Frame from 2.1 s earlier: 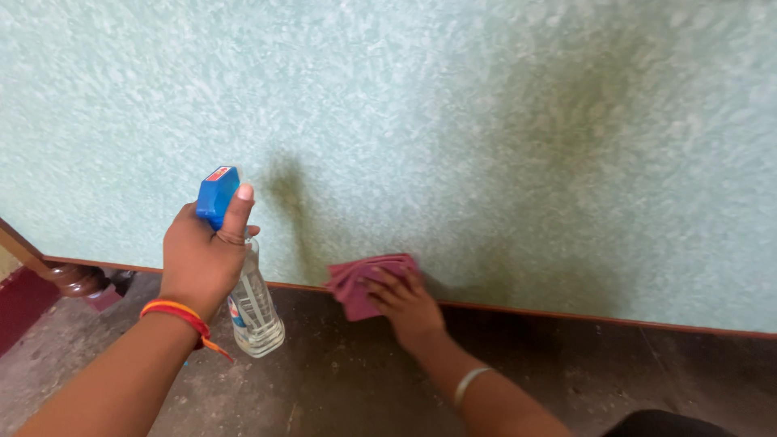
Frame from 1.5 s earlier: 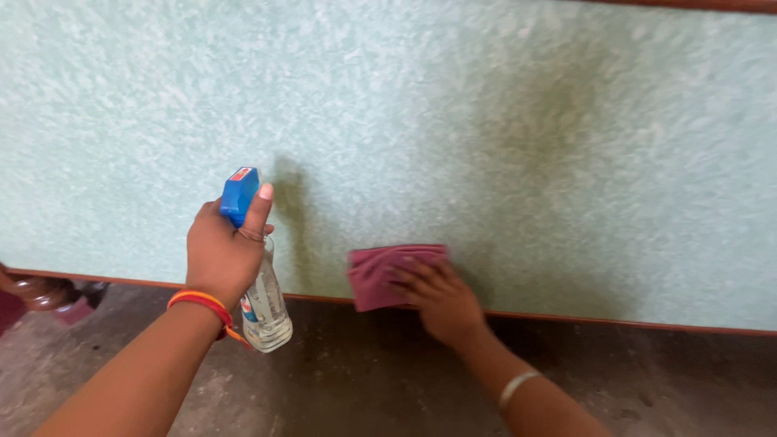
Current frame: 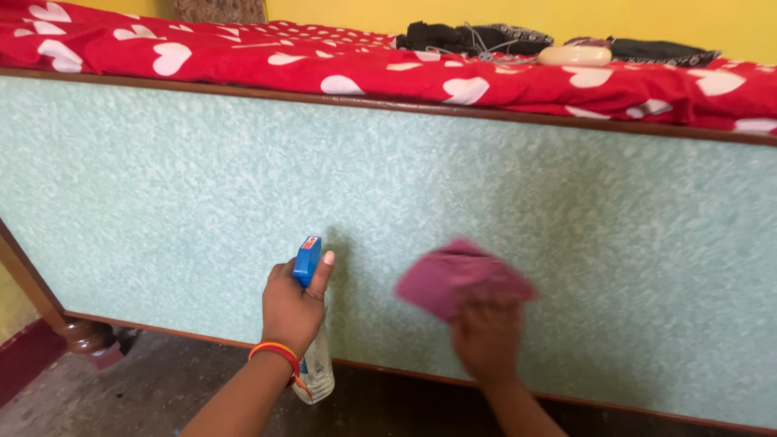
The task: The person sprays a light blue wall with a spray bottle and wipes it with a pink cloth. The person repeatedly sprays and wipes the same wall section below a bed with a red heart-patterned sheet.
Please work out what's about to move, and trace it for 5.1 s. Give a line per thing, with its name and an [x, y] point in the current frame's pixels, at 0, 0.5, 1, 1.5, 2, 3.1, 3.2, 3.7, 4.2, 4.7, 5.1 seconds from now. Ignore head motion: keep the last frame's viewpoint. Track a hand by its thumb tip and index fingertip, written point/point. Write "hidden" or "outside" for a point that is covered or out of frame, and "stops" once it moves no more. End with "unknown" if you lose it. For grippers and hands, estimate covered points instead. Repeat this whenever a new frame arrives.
clear spray bottle with blue nozzle: [316, 328] [322, 317] [316, 323] [316, 312] [335, 319] [346, 317] [352, 319] [348, 318] [330, 320] [339, 322] [348, 320]
folded pink cloth: [463, 282] [626, 278] [357, 291] [564, 187] [677, 263] [590, 184] [659, 212] [599, 188] [338, 250] [521, 209] [700, 316]
left hand: [330, 257]/[316, 278] [328, 249]/[322, 276] [325, 248]/[316, 265] [325, 240]/[315, 267] [346, 245]/[336, 272] [356, 249]/[343, 269] [361, 249]/[347, 268] [356, 249]/[341, 268] [339, 258]/[331, 278] [344, 248]/[333, 271] [356, 244]/[351, 273]
right hand: [454, 315]/[459, 290] [576, 291]/[619, 265] [360, 323]/[336, 309] [522, 231]/[548, 184] [629, 243]/[693, 244] [535, 197]/[600, 164] [613, 194]/[687, 187] [548, 166]/[610, 149] [335, 303]/[325, 279] [483, 242]/[508, 200] [687, 299]/[722, 321]

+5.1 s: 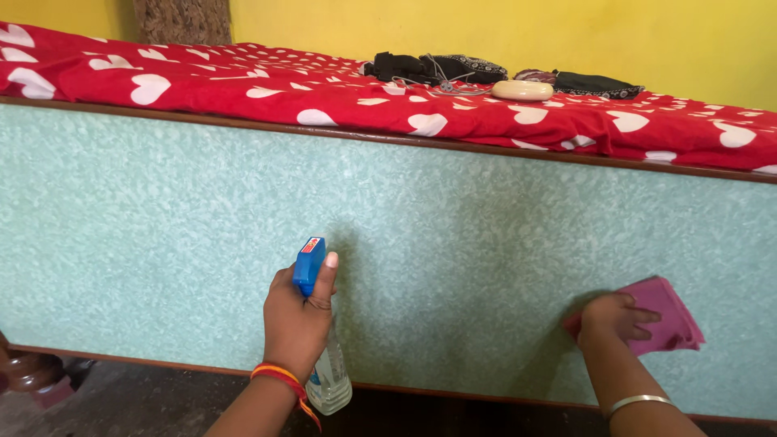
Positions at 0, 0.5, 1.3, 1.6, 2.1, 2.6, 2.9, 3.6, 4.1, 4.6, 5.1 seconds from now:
clear spray bottle with blue nozzle: [325, 334] [332, 336] [360, 330] [380, 333] [399, 335] [413, 335] [403, 333] [387, 336] [390, 335] [385, 330] [360, 324]
folded pink cloth: [643, 317] [457, 253] [673, 266] [686, 294] [450, 217] [557, 193] [671, 281] [436, 250] [575, 237] [655, 265] [415, 220]
left hand: [333, 259]/[328, 287] [339, 268]/[329, 290] [369, 273]/[359, 287] [391, 272]/[385, 284] [408, 274]/[400, 286] [423, 268]/[414, 284] [413, 266]/[402, 282] [396, 272]/[388, 288] [399, 269]/[393, 289] [394, 267]/[389, 288] [373, 275]/[361, 284]
right hand: [632, 302]/[661, 320] [422, 281]/[437, 244] [653, 246]/[700, 258] [685, 272]/[713, 295] [419, 248]/[429, 214] [518, 200]/[574, 176] [680, 262]/[693, 294] [410, 281]/[417, 257] [536, 255]/[576, 226] [639, 241]/[677, 263] [386, 258]/[389, 233]

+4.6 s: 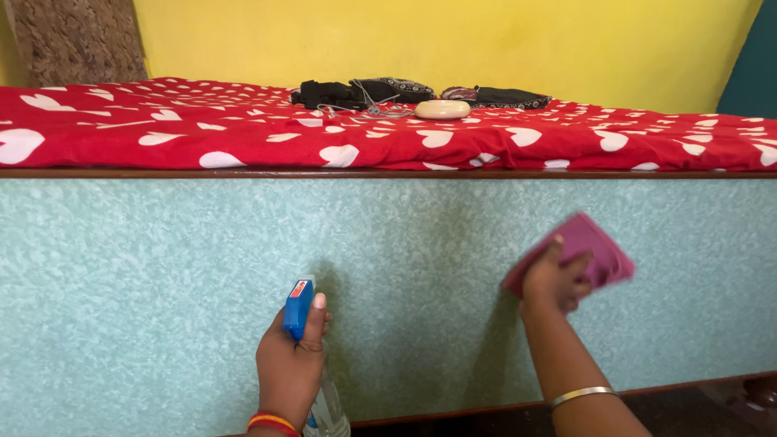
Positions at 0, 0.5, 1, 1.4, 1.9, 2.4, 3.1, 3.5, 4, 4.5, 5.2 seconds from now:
clear spray bottle with blue nozzle: [319, 367] [293, 364] [286, 374] [323, 340] [459, 311] [500, 282] [358, 332] [332, 344] [325, 337] [305, 320] [309, 345]
folded pink cloth: [572, 259] [342, 246] [433, 246] [572, 318] [561, 326] [556, 325] [555, 213] [409, 251] [561, 319] [498, 223] [549, 258]
left hand: [322, 299]/[322, 320] [300, 310]/[293, 319] [293, 310]/[288, 324] [347, 313]/[334, 311] [496, 275]/[472, 286] [543, 230]/[512, 252] [377, 283]/[373, 291] [345, 294]/[342, 291] [335, 286]/[332, 283] [333, 288]/[324, 291] [326, 288]/[320, 301]
right hand: [555, 239]/[590, 254] [316, 289]/[316, 263] [401, 280]/[424, 253] [586, 284]/[582, 306] [581, 293]/[594, 323] [575, 302]/[590, 328] [500, 202]/[556, 174] [369, 295]/[360, 258] [580, 290]/[597, 317] [451, 218]/[496, 192] [523, 266]/[548, 237]

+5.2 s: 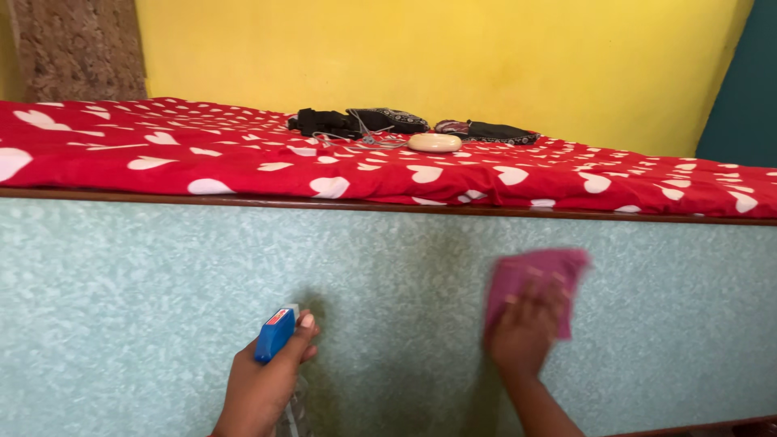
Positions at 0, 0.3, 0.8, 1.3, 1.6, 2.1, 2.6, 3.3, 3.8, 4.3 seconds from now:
clear spray bottle with blue nozzle: [289, 376] [281, 392] [280, 401] [282, 396] [273, 395] [264, 394] [259, 403] [254, 404] [273, 403] [272, 412]
folded pink cloth: [534, 294] [554, 321] [349, 335] [527, 290] [569, 344] [426, 242] [362, 239] [546, 301] [338, 321] [533, 320]
left hand: [310, 317]/[304, 329] [300, 316]/[299, 324] [296, 325]/[301, 335] [297, 319]/[299, 330] [288, 320]/[288, 331] [281, 325]/[281, 330] [277, 330]/[278, 338] [270, 331]/[271, 343] [292, 336]/[291, 343] [291, 326]/[291, 336]
right hand: [509, 301]/[534, 273] [538, 306]/[573, 297] [348, 367]/[320, 347] [489, 301]/[529, 267] [564, 317]/[595, 330] [385, 254]/[414, 219] [347, 274]/[365, 226] [532, 284]/[565, 286] [327, 365]/[295, 342] [491, 331]/[537, 301]

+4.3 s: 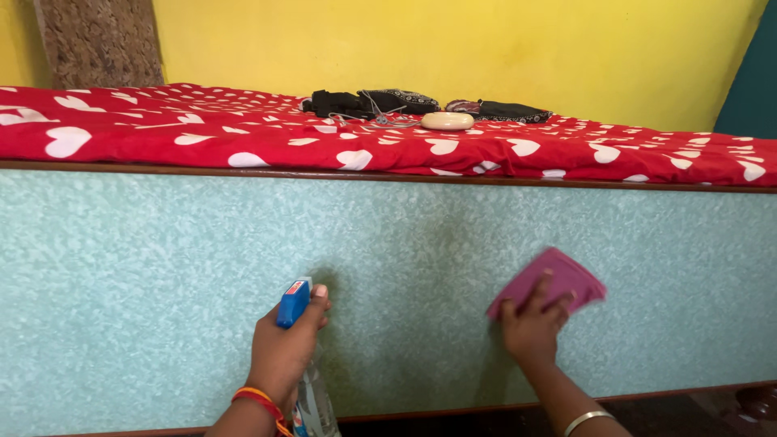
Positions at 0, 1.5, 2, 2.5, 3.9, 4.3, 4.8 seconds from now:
clear spray bottle with blue nozzle: [308, 367] [288, 372] [290, 371] [288, 373] [287, 372] [296, 369] [288, 369]
folded pink cloth: [548, 289] [542, 286] [340, 329] [421, 241] [375, 244] [557, 277] [407, 213]
left hand: [323, 290]/[322, 302] [303, 297]/[305, 308] [304, 304]/[306, 317] [304, 303]/[303, 314] [305, 307]/[303, 315] [313, 307]/[311, 311] [305, 307]/[303, 317]
right hand: [506, 300]/[552, 271] [543, 261]/[561, 273] [316, 386]/[304, 367] [403, 271]/[421, 234] [373, 282]/[365, 244] [533, 264]/[568, 267] [373, 239]/[397, 200]

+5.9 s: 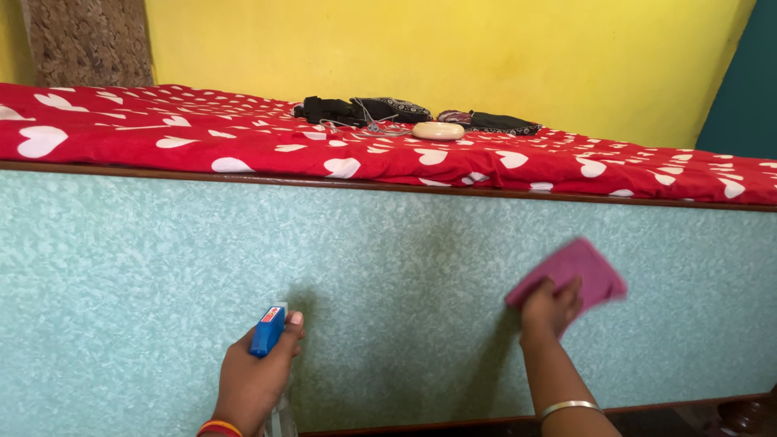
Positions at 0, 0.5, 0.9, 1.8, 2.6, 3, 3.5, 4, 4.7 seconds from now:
clear spray bottle with blue nozzle: [278, 381] [291, 371] [296, 380] [283, 387] [283, 382] [277, 388] [258, 397] [250, 403] [244, 407]
folded pink cloth: [568, 280] [461, 245] [357, 309] [592, 285] [373, 285] [564, 284] [494, 282] [331, 345] [556, 320]
left hand: [299, 319]/[295, 326] [313, 321]/[309, 324] [318, 326]/[313, 331] [307, 325]/[302, 340] [304, 325]/[294, 333] [295, 320]/[288, 329] [276, 321]/[272, 327] [266, 323]/[262, 328] [264, 325]/[258, 332]
right hand: [550, 277]/[583, 275] [433, 265]/[454, 238] [370, 332]/[346, 308] [576, 273]/[609, 278] [385, 315]/[357, 284] [529, 282]/[574, 264] [454, 285]/[499, 271] [346, 381]/[318, 355] [564, 297]/[565, 310]

